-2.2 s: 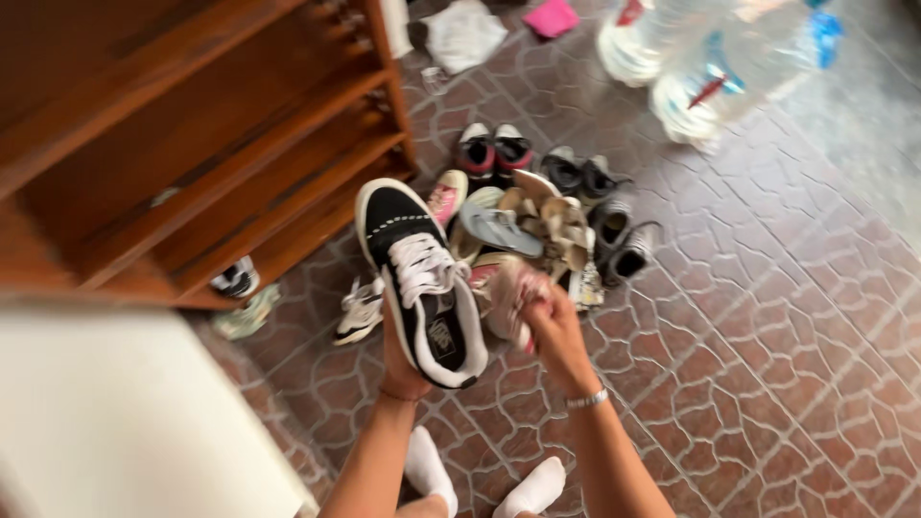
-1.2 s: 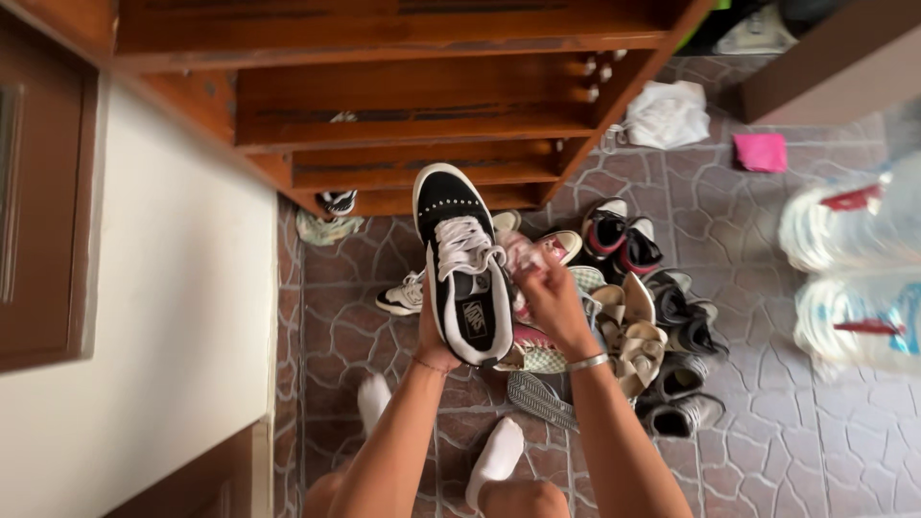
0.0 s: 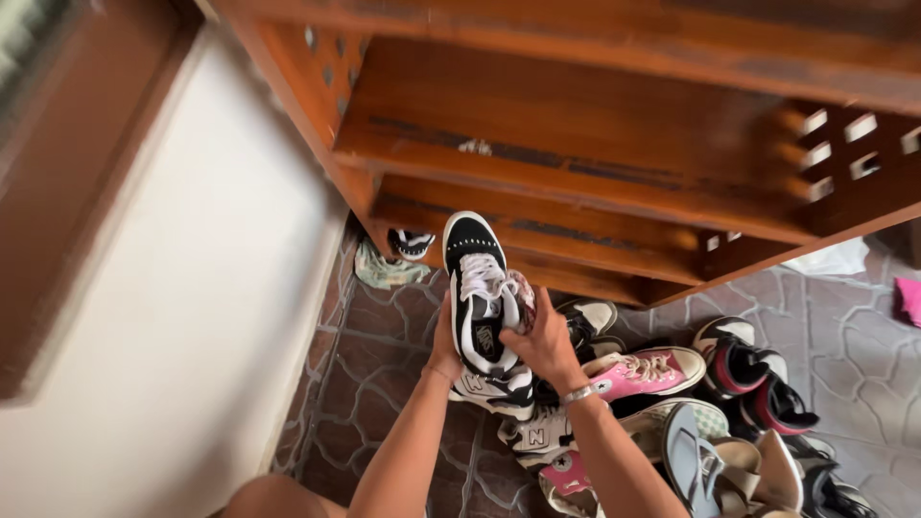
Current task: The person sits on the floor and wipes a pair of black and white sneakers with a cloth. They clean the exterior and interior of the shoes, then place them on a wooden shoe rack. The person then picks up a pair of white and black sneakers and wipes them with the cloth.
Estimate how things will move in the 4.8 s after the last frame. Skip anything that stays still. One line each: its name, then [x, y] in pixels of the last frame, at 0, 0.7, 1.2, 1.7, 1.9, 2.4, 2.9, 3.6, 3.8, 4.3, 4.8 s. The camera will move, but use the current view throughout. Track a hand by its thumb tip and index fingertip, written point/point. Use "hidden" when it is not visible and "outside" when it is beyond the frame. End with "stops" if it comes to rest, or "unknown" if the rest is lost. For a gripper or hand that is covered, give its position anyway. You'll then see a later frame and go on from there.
black and white Vans sneaker: [479, 295] [473, 324] [458, 296] [450, 312] [451, 310] [450, 306] [456, 288] [455, 243] [454, 244] [438, 249] [441, 245]
black and white Vans sneaker: [412, 243] [412, 243] [412, 243] [412, 243] [412, 243] [412, 243] [412, 243] [407, 237] [411, 241] [392, 240] [408, 240]
red and white cloth: [521, 296] [506, 309] [492, 282] [475, 291] [479, 288] [489, 283] [486, 290] [486, 236] [479, 240] [462, 251] [459, 253]
left hand: [447, 295]/[477, 289] [434, 308]/[432, 303] [477, 339]/[448, 323] [461, 336]/[430, 325] [462, 336]/[430, 326] [462, 336]/[432, 326] [470, 326]/[445, 316] [414, 261]/[411, 229] [419, 255]/[419, 222] [444, 257]/[430, 226] [404, 252]/[411, 232]
right hand: [503, 333]/[529, 290] [494, 335]/[515, 296] [480, 304]/[501, 283] [480, 299]/[483, 293] [484, 294]/[486, 291] [486, 293]/[493, 286] [465, 302]/[486, 295] [472, 235]/[484, 228] [470, 229]/[483, 222] [458, 250]/[462, 245] [444, 258]/[467, 231]

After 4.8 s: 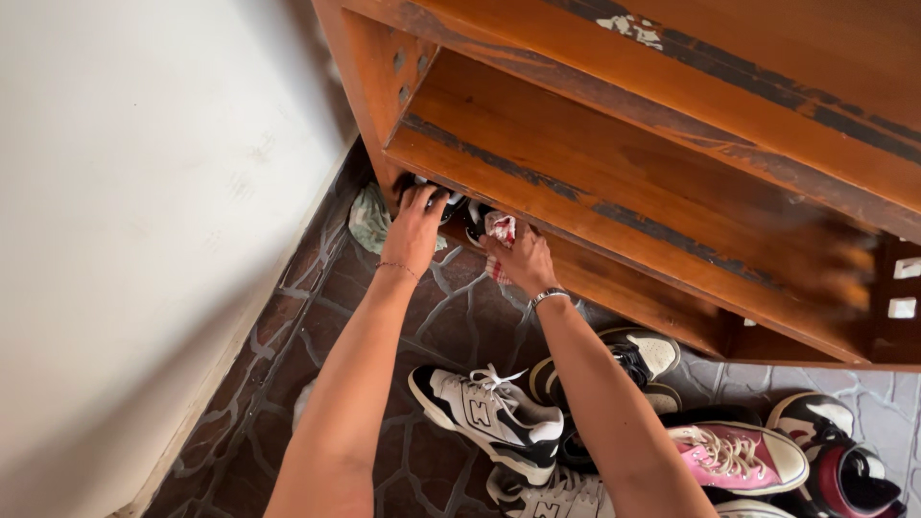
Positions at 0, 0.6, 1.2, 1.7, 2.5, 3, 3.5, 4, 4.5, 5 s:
black and white Vans sneaker: [479, 222] [484, 217] [502, 248] stops
black and white Vans sneaker: [440, 201] [444, 198] [450, 231] stops
red and white cloth: [498, 237] [511, 237] [519, 243] [536, 300] [676, 407] [682, 405] [650, 396] [647, 428] [617, 433] [635, 404]
white and black New Balance sneaker: [486, 416] [486, 416] [486, 416] [486, 416] [486, 416] [486, 416] [486, 416] [484, 436] [542, 397] [563, 357]
left hand: [428, 220]/[444, 194] [436, 213]/[436, 192] [430, 227]/[430, 215] [465, 273]/[470, 272] [605, 407]/[614, 408] outside/[647, 486] [542, 401]/[552, 382] [563, 478]/[545, 429] [594, 498]/[579, 452] [553, 498]/[554, 485]
right hand: [478, 240]/[513, 211] [481, 234]/[520, 214] [504, 244]/[528, 232] [517, 303]/[538, 285] [673, 415]/[687, 376] [678, 408]/[701, 376] [662, 419]/[681, 384] [643, 427]/[670, 389] [638, 477]/[638, 425] [594, 457]/[626, 368]

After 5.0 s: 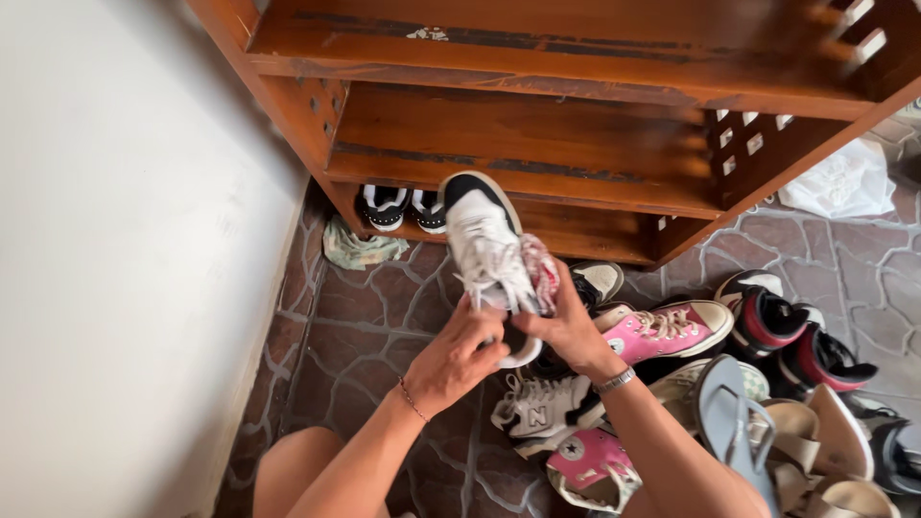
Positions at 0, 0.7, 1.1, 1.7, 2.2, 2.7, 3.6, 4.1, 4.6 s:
red and white cloth: [538, 272] [519, 274] [524, 281] [465, 301] [614, 242] [556, 255] [501, 303] [542, 265] [535, 291]
white and black New Balance sneaker: [488, 262] [467, 253] [483, 248] [432, 249] [461, 277] [459, 288] [449, 243] [470, 254] [431, 246]
left hand: [502, 358]/[495, 345] [480, 311]/[415, 254] [460, 310]/[486, 312] [421, 274]/[429, 262] [464, 298]/[468, 300] [504, 313]/[494, 309] [426, 264]/[438, 248] [449, 275]/[456, 257] [406, 262]/[418, 247]
right hand: [516, 315]/[530, 252] [490, 309]/[525, 258] [496, 313]/[535, 267] [453, 330]/[474, 284] [614, 252]/[627, 223] [560, 275]/[543, 259] [512, 331]/[504, 286] [545, 293]/[557, 239] [541, 316]/[532, 278]

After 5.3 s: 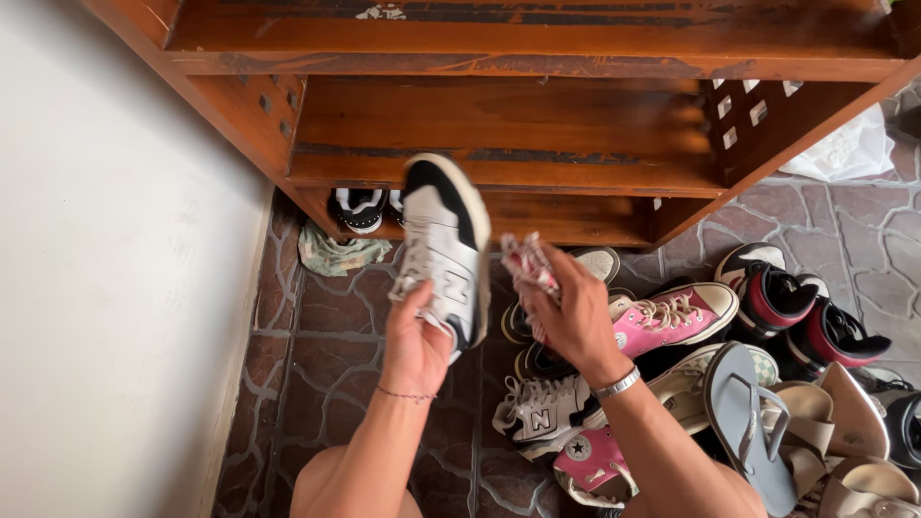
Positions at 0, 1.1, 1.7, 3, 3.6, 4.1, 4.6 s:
red and white cloth: [530, 272] [527, 282] [564, 259] [565, 274] [550, 281] [549, 295] [514, 323]
white and black New Balance sneaker: [443, 256] [489, 253] [462, 283] [499, 333] [500, 285] [462, 259] [449, 256]
left hand: [425, 284]/[430, 260] [430, 282]/[470, 260] [509, 314]/[500, 298] [505, 333]/[499, 342] [481, 306]/[480, 289] [436, 281]/[443, 267] [427, 278]/[437, 262]
right hand: [530, 288]/[540, 239] [526, 308]/[528, 282] [568, 280]/[574, 234] [574, 287]/[551, 259] [551, 305]/[548, 262] [541, 311]/[530, 275] [521, 346]/[502, 304]

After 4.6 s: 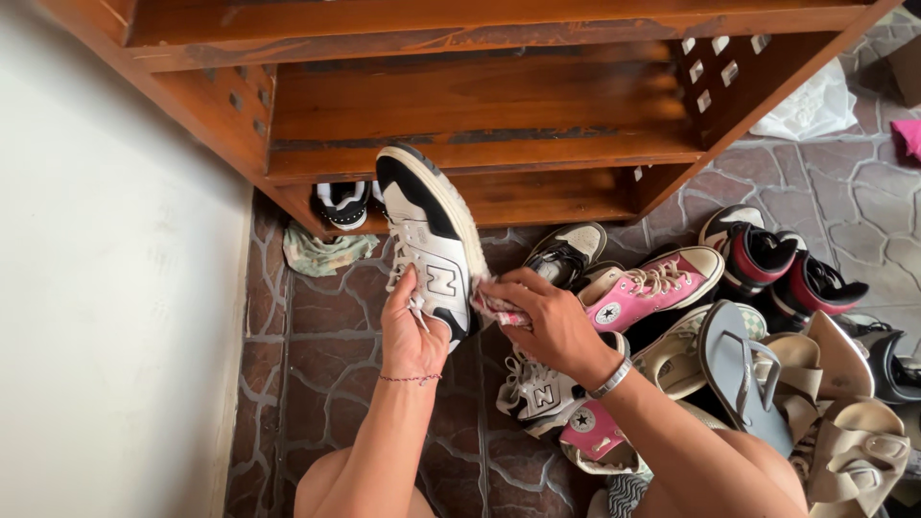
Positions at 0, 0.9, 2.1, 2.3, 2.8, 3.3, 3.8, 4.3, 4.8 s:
red and white cloth: [499, 305] [511, 274] [473, 223] [384, 294] [496, 188] [449, 271] [511, 347] [523, 319] [566, 324]
white and black New Balance sneaker: [430, 245] [453, 251] [430, 285] [429, 279] [389, 264] [400, 271] [427, 311] [454, 286] [491, 279]
left hand: [410, 269]/[418, 251] [429, 273]/[437, 262] [473, 313]/[474, 290] [474, 315]/[472, 301] [368, 291]/[396, 294] [371, 303]/[384, 277] [411, 328]/[416, 311] [451, 317]/[453, 303] [491, 308]/[485, 288]
right hand: [509, 327]/[486, 287] [513, 296]/[505, 255] [497, 239]/[461, 227] [417, 297]/[368, 292] [503, 193]/[483, 155] [450, 282]/[439, 253] [510, 367]/[501, 325] [528, 346]/[521, 293] [567, 331]/[562, 286]

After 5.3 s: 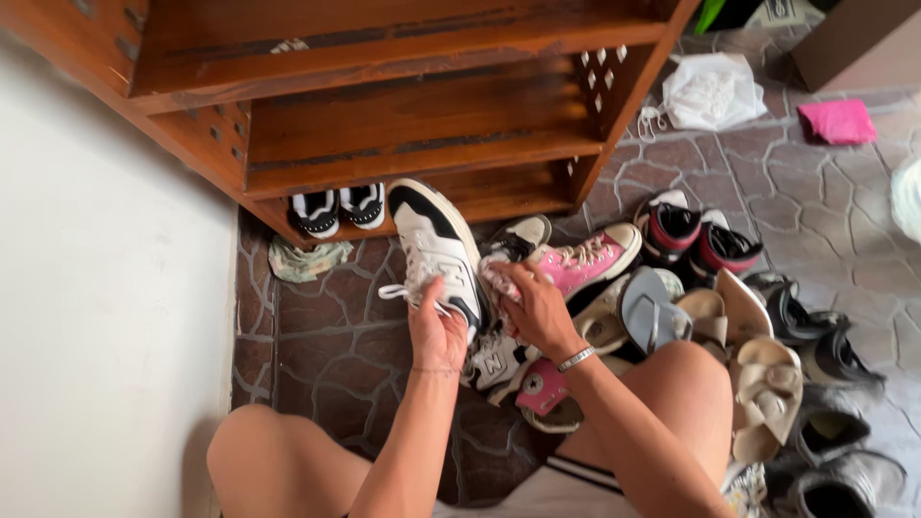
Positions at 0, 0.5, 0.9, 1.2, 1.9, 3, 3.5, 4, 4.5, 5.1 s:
red and white cloth: [501, 282] [489, 272] [448, 265] [454, 245] [465, 265] [459, 303] [482, 216] [469, 217] [431, 226] [407, 244]
white and black New Balance sneaker: [436, 259] [447, 253] [413, 245] [397, 254] [387, 243] [407, 223] [422, 265] [428, 268] [406, 266] [372, 295]
left hand: [440, 282]/[433, 269] [445, 272]/[443, 259] [406, 267]/[407, 255] [389, 273]/[389, 263] [379, 263]/[378, 251] [416, 266]/[409, 248] [439, 294]/[447, 280] [445, 298]/[454, 288] [435, 290]/[441, 276] [404, 323]/[402, 313]
right hand: [504, 293]/[494, 259] [486, 287]/[482, 251] [452, 281]/[450, 248] [452, 259]/[452, 226] [463, 274]/[468, 256] [456, 287]/[453, 263] [484, 235]/[483, 206] [481, 241]/[461, 210] [448, 236]/[417, 222] [418, 254]/[392, 245]

